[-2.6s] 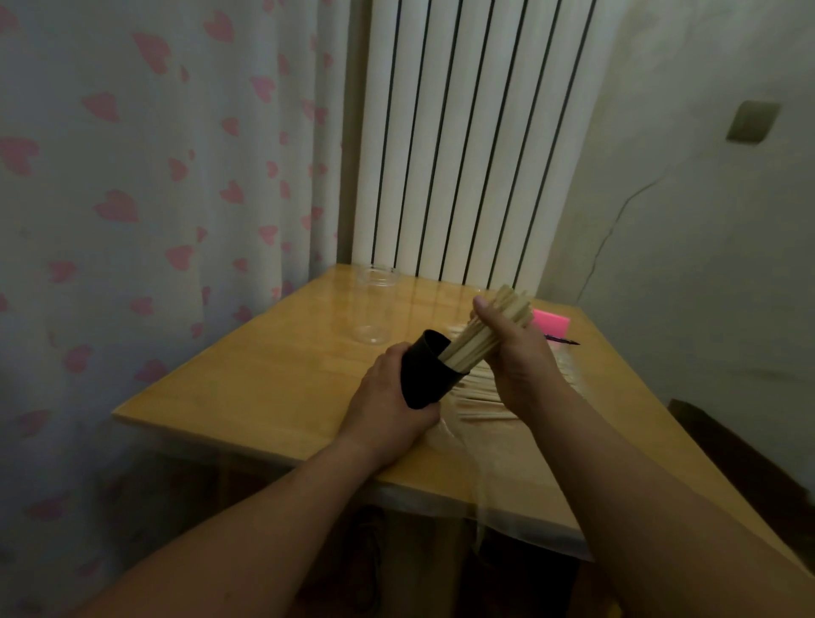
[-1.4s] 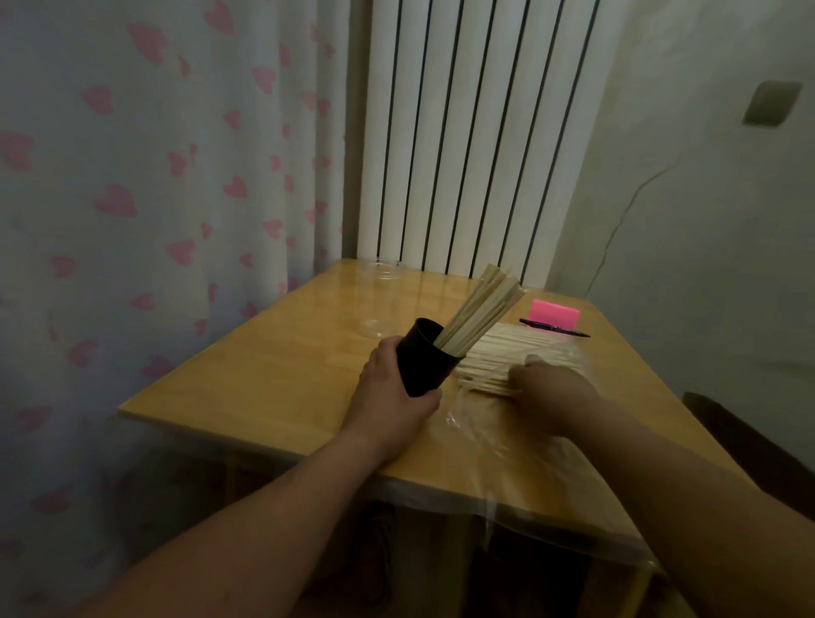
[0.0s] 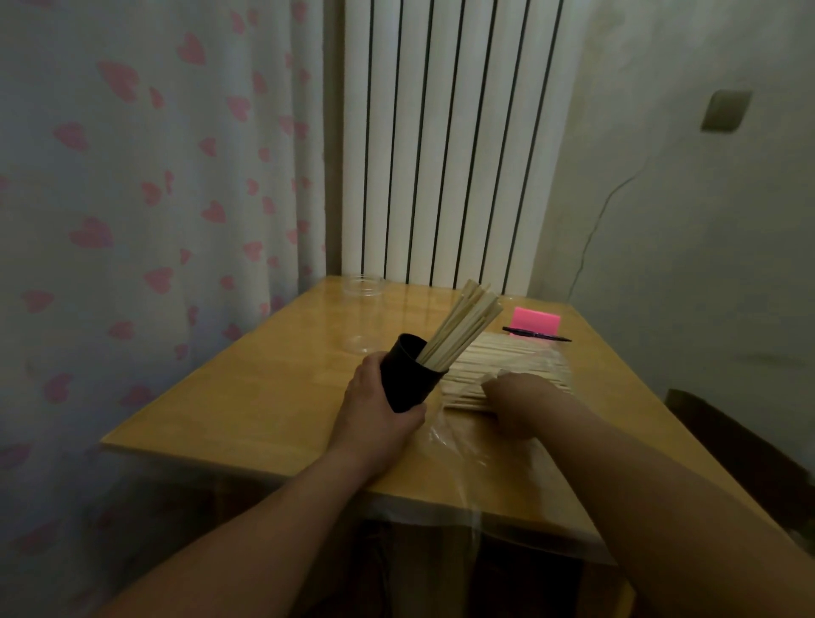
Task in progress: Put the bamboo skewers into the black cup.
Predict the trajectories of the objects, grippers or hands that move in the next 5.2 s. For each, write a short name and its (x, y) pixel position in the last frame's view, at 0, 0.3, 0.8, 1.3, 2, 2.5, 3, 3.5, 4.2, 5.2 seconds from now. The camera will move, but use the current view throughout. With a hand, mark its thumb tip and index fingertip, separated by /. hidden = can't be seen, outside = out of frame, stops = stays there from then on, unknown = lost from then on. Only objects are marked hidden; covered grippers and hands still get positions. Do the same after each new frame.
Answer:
bunch of bamboo skewers: hidden hidden (520, 362) (553, 274) (460, 321) hidden hidden hidden hidden hidden
bunch of bamboo skewers: hidden hidden hidden hidden hidden hidden hidden hidden (487, 411) (545, 347)
right hand: (503, 419)/(487, 389) (504, 433)/(492, 413) (502, 361)/(523, 395) (548, 249)/(528, 273) (451, 284)/(480, 270) (545, 280)/(519, 324) (507, 420)/(493, 383) (505, 407)/(494, 379) (504, 423)/(492, 404) (522, 325)/(518, 368)

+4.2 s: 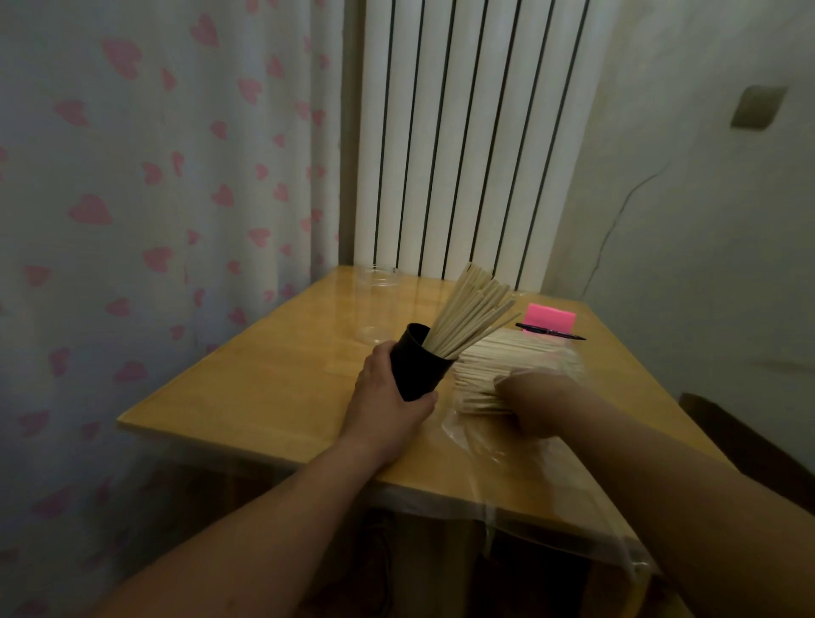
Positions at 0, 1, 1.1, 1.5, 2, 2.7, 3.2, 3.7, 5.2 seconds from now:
bunch of bamboo skewers: (499, 406) (566, 343) (585, 318) (542, 229) (484, 285) (464, 311) hidden hidden hidden
right hand: (516, 419)/(505, 400) (542, 320)/(536, 364) (561, 294)/(549, 334) (536, 200)/(518, 230) (469, 272)/(471, 271) (494, 247)/(471, 270) (533, 344)/(530, 389) (511, 401)/(500, 390) (518, 404)/(511, 383)

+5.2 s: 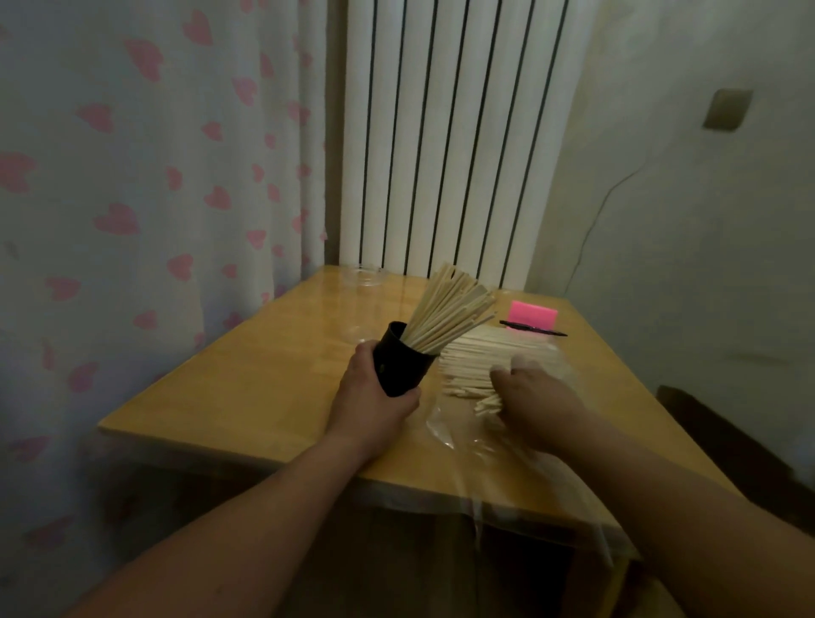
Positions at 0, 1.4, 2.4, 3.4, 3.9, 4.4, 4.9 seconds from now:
bunch of bamboo skewers: (502, 401) (458, 287) (432, 304) hidden hidden hidden hidden
right hand: (501, 400)/(494, 379) (431, 277)/(458, 269) (450, 292)/(488, 274) (445, 286)/(464, 295) (499, 416)/(489, 396) (505, 402)/(497, 386) (500, 409)/(487, 387)

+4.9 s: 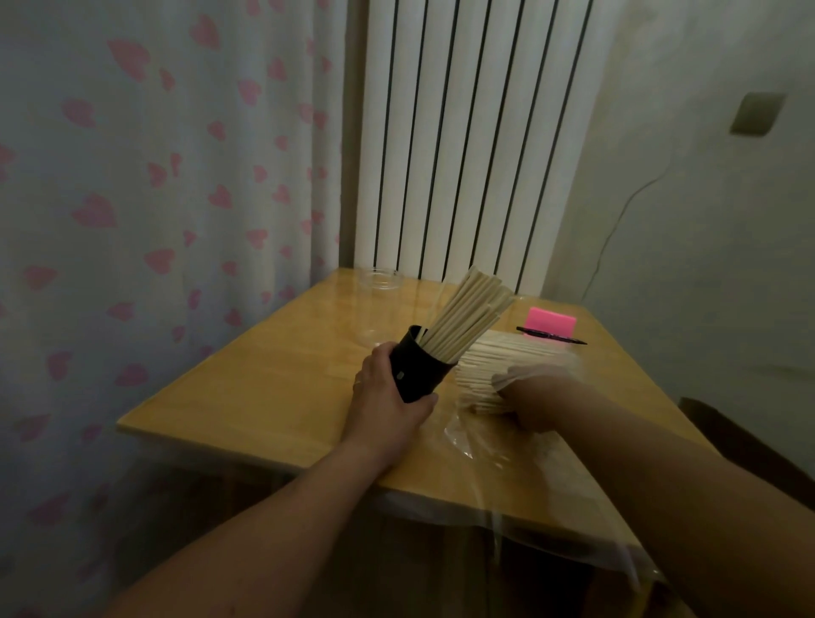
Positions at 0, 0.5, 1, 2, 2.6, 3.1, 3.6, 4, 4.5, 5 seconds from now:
bunch of bamboo skewers: (502, 404) (514, 411) (532, 421) (603, 302) (496, 295) (479, 320) (472, 324) hidden hidden hidden
right hand: (519, 419)/(505, 396) (514, 420)/(507, 408) (529, 419)/(526, 408) (600, 277)/(580, 288) (479, 285)/(500, 258) (527, 257)/(526, 247) (492, 276)/(501, 268) (563, 282)/(544, 313) (519, 411)/(517, 394) (502, 403)/(498, 392)

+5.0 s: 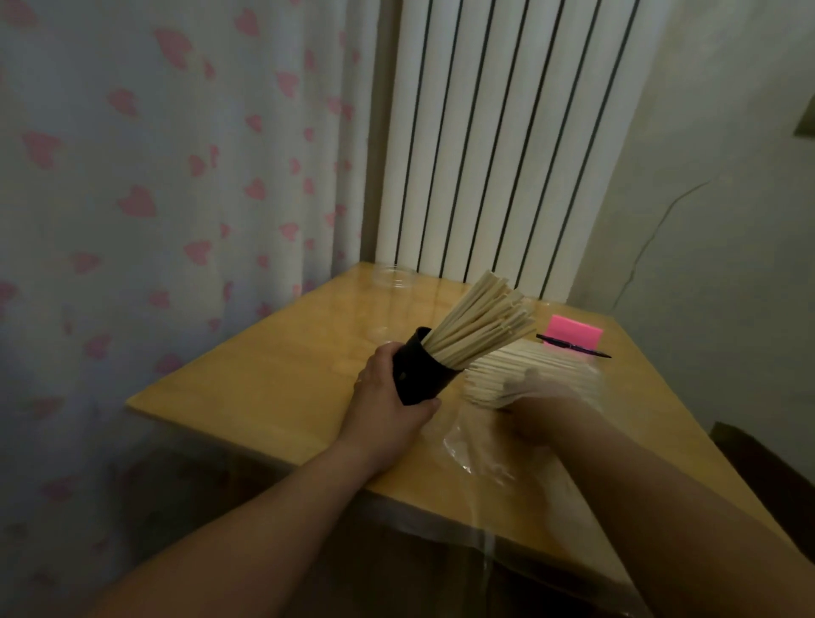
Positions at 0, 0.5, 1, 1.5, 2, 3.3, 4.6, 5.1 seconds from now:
bunch of bamboo skewers: hidden (511, 401) (532, 412) (543, 402) (583, 339) (492, 323) hidden hidden
right hand: (511, 414)/(509, 402) (511, 414)/(510, 398) (530, 407)/(529, 410) (536, 416)/(540, 406) (589, 306)/(561, 325) (521, 271)/(518, 268) (441, 219)/(440, 271) (394, 240)/(417, 245)

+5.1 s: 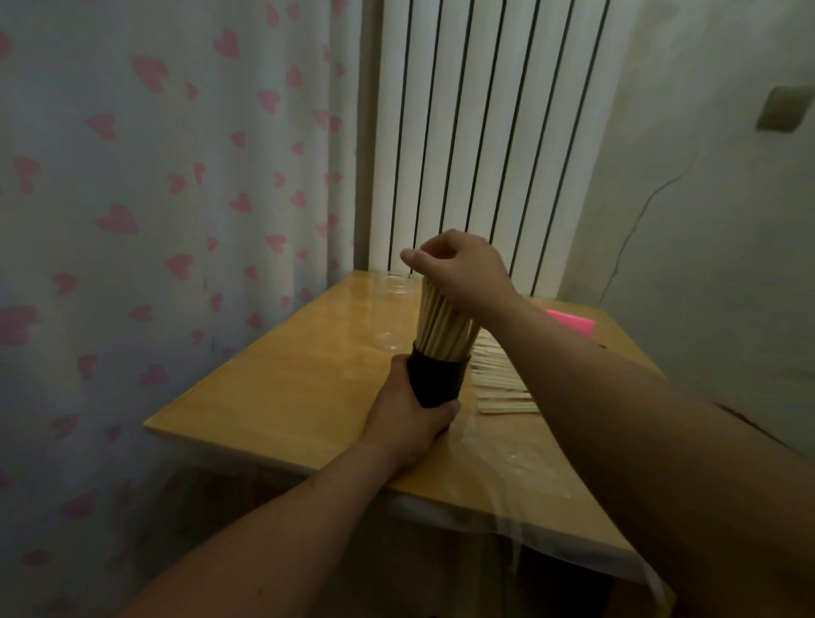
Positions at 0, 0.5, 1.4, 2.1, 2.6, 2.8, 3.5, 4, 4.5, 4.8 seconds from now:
black cup: (436, 382) (418, 377) (409, 374) (417, 379) (419, 381) (419, 382) (407, 377) (412, 378) stops
bunch of bamboo skewers: hidden hidden hidden hidden hidden hidden (532, 411) (530, 376) (536, 304) (477, 272)
left hand: (459, 401)/(423, 359) (443, 385)/(400, 356) (441, 382)/(385, 347) (448, 388)/(395, 344) (451, 391)/(397, 344) (450, 392)/(397, 344) (441, 382)/(385, 345) (445, 384)/(389, 344) stops
right hand: (403, 248)/(422, 252) (419, 288)/(462, 262) (471, 304)/(469, 326) (539, 414)/(517, 384) (528, 409)/(505, 372) (530, 411)/(512, 392) (543, 415)/(517, 394) (507, 373)/(527, 393) (526, 245)/(519, 291) (468, 224)/(457, 269)

